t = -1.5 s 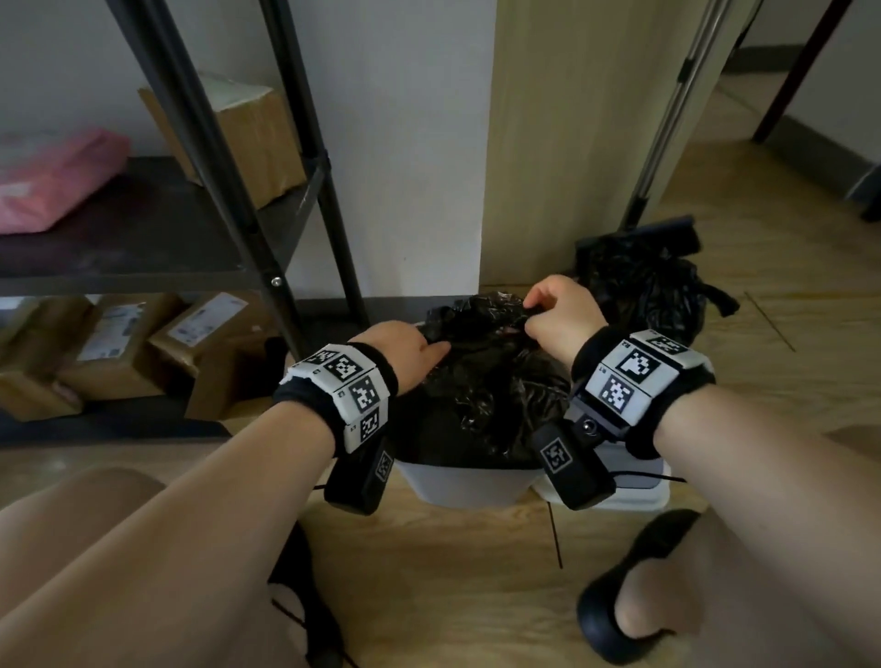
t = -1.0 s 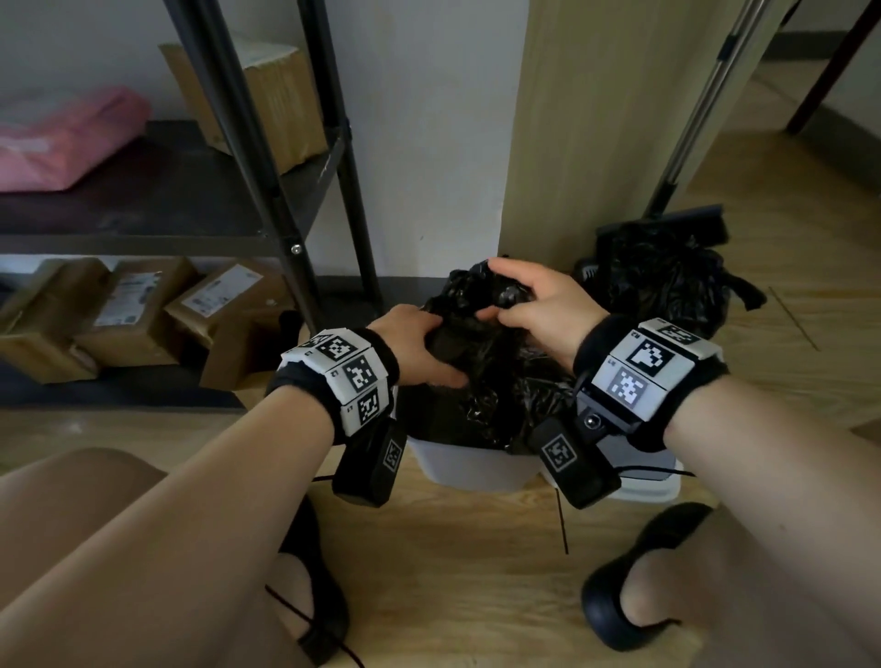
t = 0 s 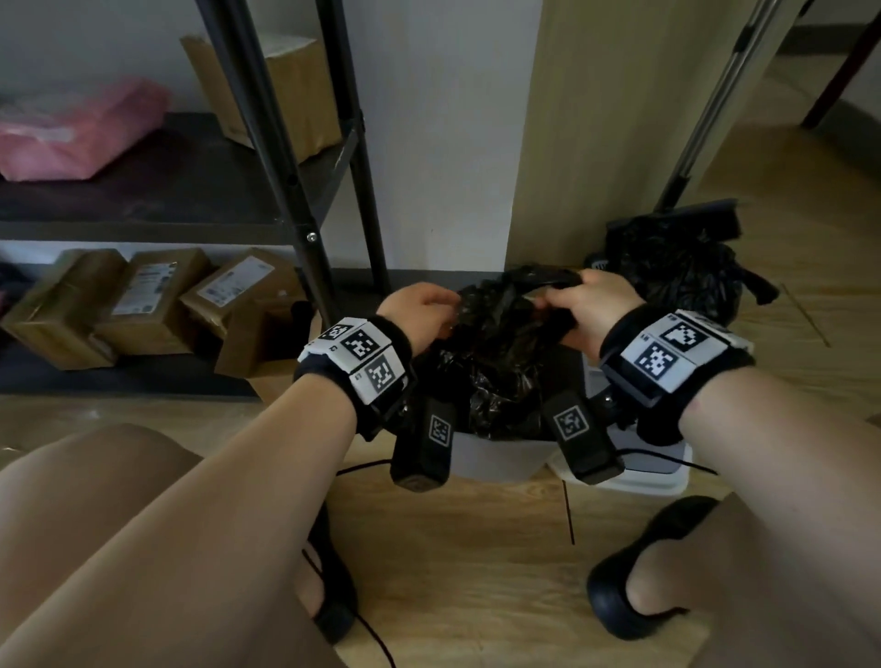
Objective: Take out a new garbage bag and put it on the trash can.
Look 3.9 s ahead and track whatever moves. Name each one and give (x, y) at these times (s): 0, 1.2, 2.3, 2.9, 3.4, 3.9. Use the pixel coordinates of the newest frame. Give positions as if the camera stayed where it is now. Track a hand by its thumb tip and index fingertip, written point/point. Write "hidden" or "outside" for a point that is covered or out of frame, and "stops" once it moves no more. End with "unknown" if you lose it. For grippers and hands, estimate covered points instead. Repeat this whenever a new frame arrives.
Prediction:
black garbage bag liner: (496, 355) (577, 358) (506, 370) (504, 370) (499, 381) (520, 392)
left hand: (455, 306)/(461, 298) (525, 379)/(531, 326) (405, 360)/(436, 351) (409, 302)/(400, 299) (399, 360)/(369, 366) (432, 356)/(442, 329)
right hand: (536, 301)/(531, 291) (630, 304)/(634, 321) (610, 345)/(591, 330) (598, 322)/(606, 345) (604, 367)/(614, 383) (612, 375)/(583, 355)

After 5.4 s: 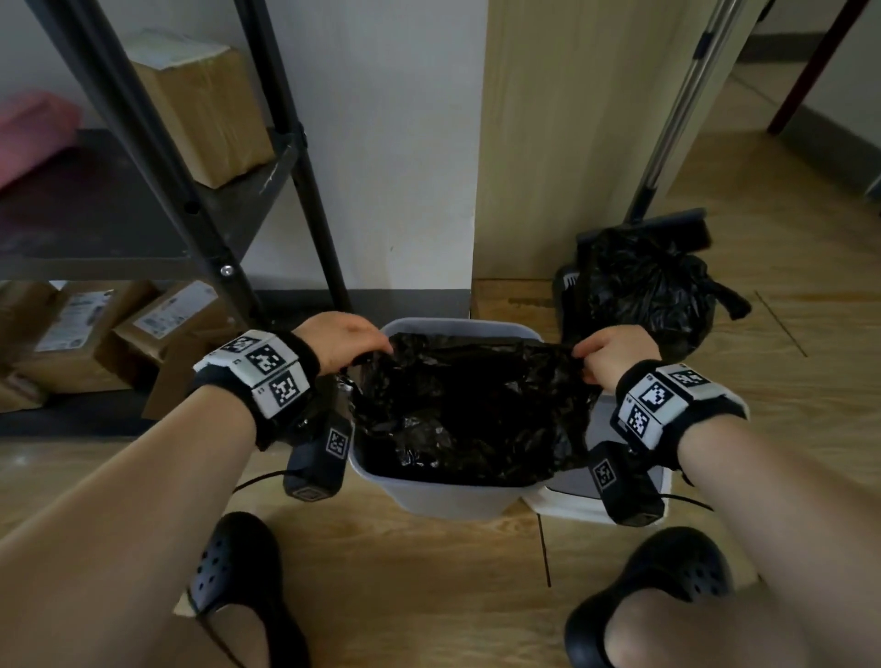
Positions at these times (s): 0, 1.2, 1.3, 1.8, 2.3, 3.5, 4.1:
black garbage bag liner: (471, 409) (462, 387) (462, 386) (461, 395) (462, 401) stops
left hand: (392, 337)/(397, 348) (390, 380)/(364, 365) (384, 388)/(363, 340) (422, 403)/(431, 392) (383, 428)/(384, 413) (348, 458)/(343, 462) (374, 420)/(365, 426)
right hand: (595, 359)/(567, 356) (545, 350)/(554, 373) (545, 343)/(561, 350) (529, 414)/(522, 390) (562, 431)/(545, 422) (558, 478)/(556, 485) (567, 454)/(559, 462)

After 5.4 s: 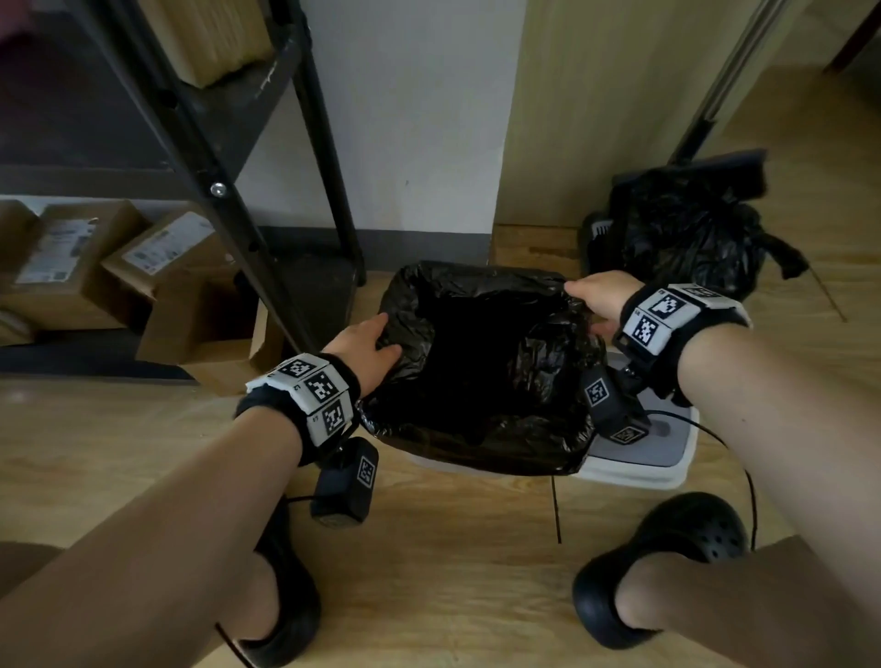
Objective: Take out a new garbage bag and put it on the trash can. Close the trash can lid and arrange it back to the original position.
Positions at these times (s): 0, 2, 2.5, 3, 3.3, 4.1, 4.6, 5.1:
black garbage bag liner: (482, 368) (477, 372) (481, 373) (487, 361) (483, 358) (485, 326) (459, 329) (459, 329)
gray plastic trash can: (475, 448) (475, 448) (475, 448) (473, 459) (470, 460) (477, 428) (469, 397) (469, 397)
gray and white trash can lid: (644, 441) (644, 441) (644, 441) (644, 441) (644, 441) (644, 441) (644, 441) (698, 388)
left hand: (397, 343)/(381, 308) (382, 322)/(377, 319) (377, 332)/(366, 331) (385, 376)/(361, 355) (380, 393)/(370, 376) (426, 359)/(411, 330) (641, 426)/(634, 416) (607, 444)/(572, 394)

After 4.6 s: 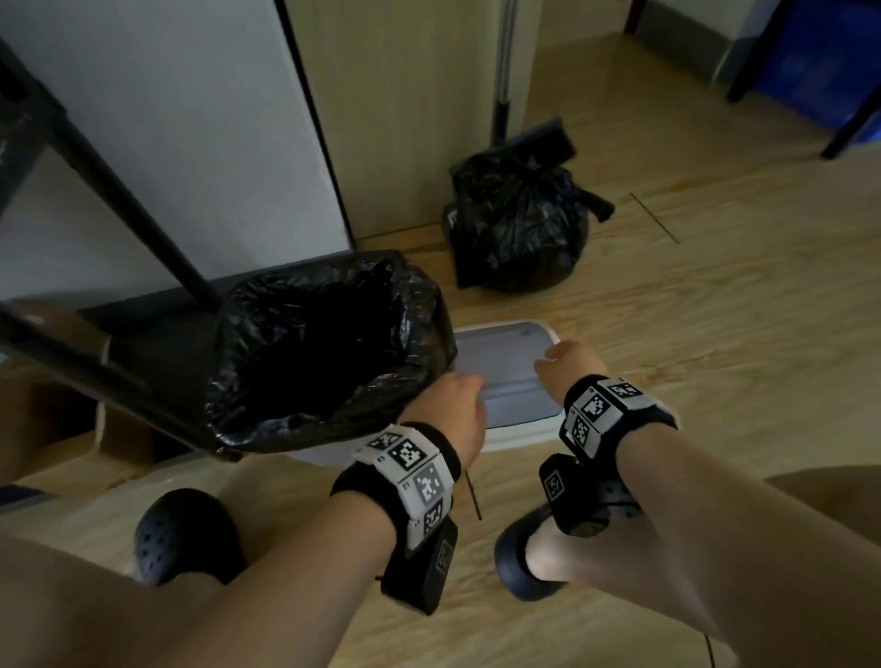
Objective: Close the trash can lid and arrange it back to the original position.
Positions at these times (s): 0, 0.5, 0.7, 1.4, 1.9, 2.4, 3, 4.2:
gray and white trash can lid: (502, 379) (505, 360) (502, 359) (582, 328) (535, 261) (311, 314) (234, 345) (270, 345)
left hand: (480, 391)/(481, 383) (492, 413)/(455, 377) (490, 407)/(444, 366) (556, 370)/(514, 317) (476, 294)/(437, 239) (242, 316)/(238, 303) (186, 351)/(184, 316) (220, 352)/(218, 350)
right hand: (541, 361)/(547, 353) (549, 361)/(580, 350) (541, 344)/(564, 345) (629, 300)/(657, 303) (618, 221)/(623, 208) (431, 258)/(427, 235) (354, 288)/(367, 248) (388, 298)/(392, 286)

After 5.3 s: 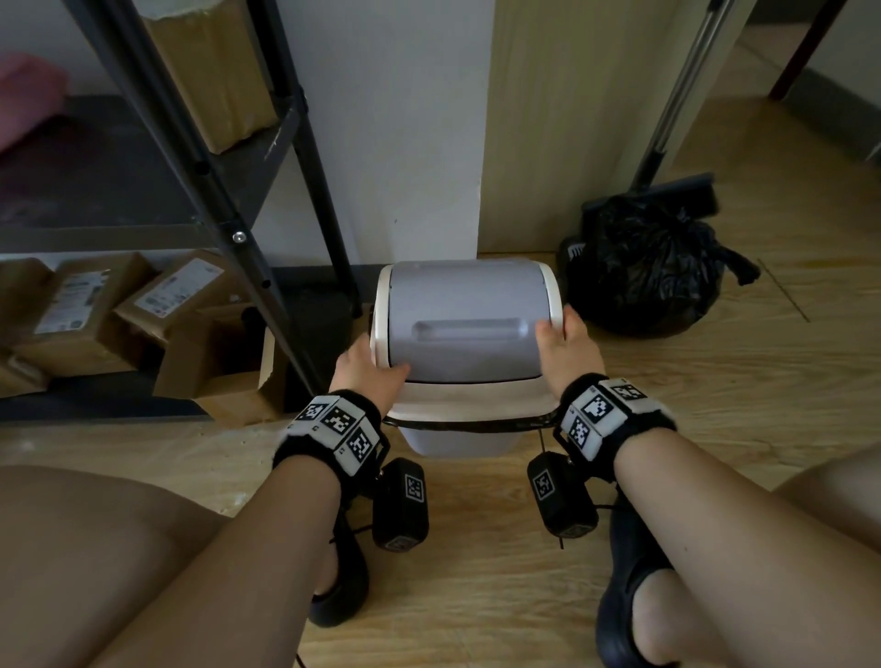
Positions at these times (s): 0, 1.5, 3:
black garbage bag liner: (471, 426) (472, 423) (426, 334)
gray plastic trash can: (465, 442) (465, 432) (424, 346)
gray and white trash can lid: (468, 335) (465, 332) (421, 259)
left hand: (406, 362)/(384, 343) (437, 336)/(379, 268) (400, 315)/(347, 270)
right hand: (543, 317)/(561, 302) (487, 327)/(529, 266) (456, 318)/(499, 238)

